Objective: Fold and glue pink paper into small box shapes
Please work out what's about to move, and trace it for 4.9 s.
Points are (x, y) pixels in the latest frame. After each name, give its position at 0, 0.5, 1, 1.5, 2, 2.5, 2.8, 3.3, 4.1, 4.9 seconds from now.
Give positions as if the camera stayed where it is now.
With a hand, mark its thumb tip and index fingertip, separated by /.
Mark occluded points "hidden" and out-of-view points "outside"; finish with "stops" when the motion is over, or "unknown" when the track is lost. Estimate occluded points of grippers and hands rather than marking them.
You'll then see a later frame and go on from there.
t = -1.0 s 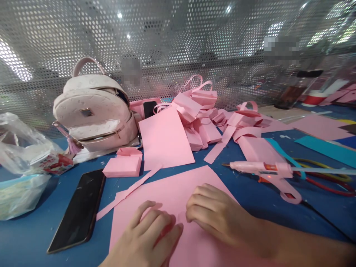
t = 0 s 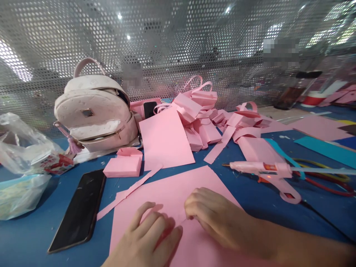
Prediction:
short folded pink paper strip: (181, 219) (178, 219) (177, 220) (177, 220) (177, 220) (182, 218) (175, 230) (186, 237) (186, 237) (187, 228)
pink hot glue gun: (267, 170) (267, 170) (267, 170) (267, 170) (267, 170) (267, 170) (267, 170) (267, 170) (267, 170) (277, 179)
left hand: (172, 233)/(180, 228) (169, 230)/(178, 231) (167, 230)/(178, 231) (167, 229)/(178, 230) (166, 230)/(178, 231) (164, 232)/(178, 229) (164, 237)/(180, 224) outside outside/(154, 257) outside
right hand: (198, 213)/(189, 224) (192, 215)/(182, 222) (193, 215)/(180, 220) (193, 215)/(181, 220) (193, 215)/(181, 221) (204, 208)/(187, 213) (211, 266)/outside outside (342, 252)/(311, 235) (278, 197)/(264, 188)

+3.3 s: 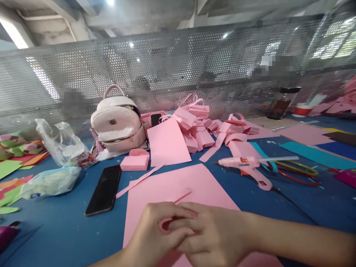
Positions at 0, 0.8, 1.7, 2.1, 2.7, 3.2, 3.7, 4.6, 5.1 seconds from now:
short folded pink paper strip: (179, 197) (179, 197) (181, 197) (177, 198) (173, 199) (173, 201) (173, 201) (175, 198) (176, 196)
pink hot glue gun: (242, 163) (242, 163) (243, 164) (196, 179) (183, 180) (184, 182) (184, 182) (192, 178) (196, 174)
left hand: (186, 225)/(196, 220) (152, 213)/(159, 212) (174, 223)/(176, 222) (171, 231)/(174, 217) (167, 226)/(171, 207) (166, 224)/(170, 208) stops
right hand: (189, 252)/(198, 255) (273, 202)/(265, 201) (243, 176)/(241, 176) (201, 187)/(208, 190) (192, 191)/(197, 193) (194, 192)/(196, 192) (194, 192)/(197, 191) (199, 188)/(204, 188) (202, 181)/(216, 190)

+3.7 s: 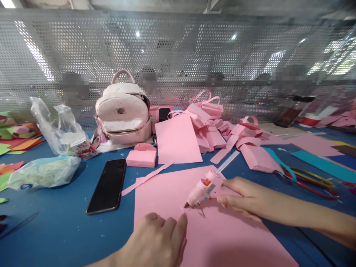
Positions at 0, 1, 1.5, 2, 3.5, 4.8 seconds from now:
short folded pink paper strip: (190, 207) (192, 204) (194, 202) (195, 201) (195, 200) (190, 206)
pink hot glue gun: (206, 187) (215, 183) (220, 179) hidden (234, 170) (208, 185)
right hand: (217, 200)/(215, 197) (224, 197)/(223, 195) (228, 189)/(239, 198) unknown

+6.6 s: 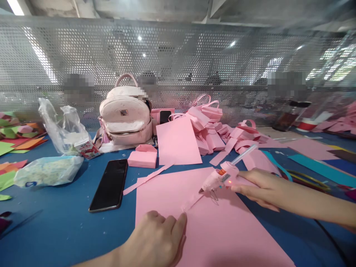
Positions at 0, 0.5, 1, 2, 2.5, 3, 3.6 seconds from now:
short folded pink paper strip: (194, 200) (195, 199) (194, 202) (192, 203) (195, 200) (197, 199) (201, 201)
pink hot glue gun: (220, 177) (226, 173) (216, 181) (211, 182) (222, 177) (230, 179) (235, 178)

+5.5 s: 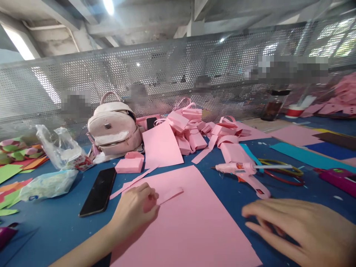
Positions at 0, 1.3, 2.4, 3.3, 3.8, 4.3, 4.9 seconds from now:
short folded pink paper strip: (169, 196) (161, 197) (157, 185) (157, 161) (155, 168) (159, 169) (160, 169)
small pink paper box with flap: (130, 164) (130, 164) (130, 166) (153, 156) (153, 166) (155, 169) (156, 170)
left hand: (152, 204)/(155, 201) (154, 199)/(153, 197) (132, 163)/(133, 158) (145, 150)/(146, 148) (149, 160)/(148, 157) (152, 162)/(149, 159) (152, 164)/(150, 161)

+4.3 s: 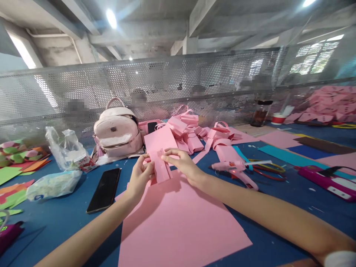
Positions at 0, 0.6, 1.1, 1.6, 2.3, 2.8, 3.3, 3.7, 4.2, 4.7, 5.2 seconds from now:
small pink paper box with flap: (159, 167) (160, 168) (160, 168) (159, 167) (164, 176) (163, 178) (162, 175) (162, 176) stops
left hand: (158, 159)/(154, 158) (159, 160)/(155, 159) (159, 160)/(155, 159) (158, 161)/(159, 159) (163, 178)/(166, 178) (157, 183)/(159, 174) (156, 182)/(154, 179) (155, 181)/(154, 182) (155, 181)/(153, 185) (153, 180)/(153, 184) (154, 184)/(159, 165)
right hand: (160, 156)/(164, 157) (162, 157)/(165, 159) (164, 156)/(163, 156) (164, 154)/(160, 153) (167, 184)/(167, 174) (172, 181)/(174, 176) (175, 177)/(175, 176) (177, 177)/(176, 176) (177, 176)/(175, 176) (176, 177)/(175, 176) (173, 181)/(167, 176)

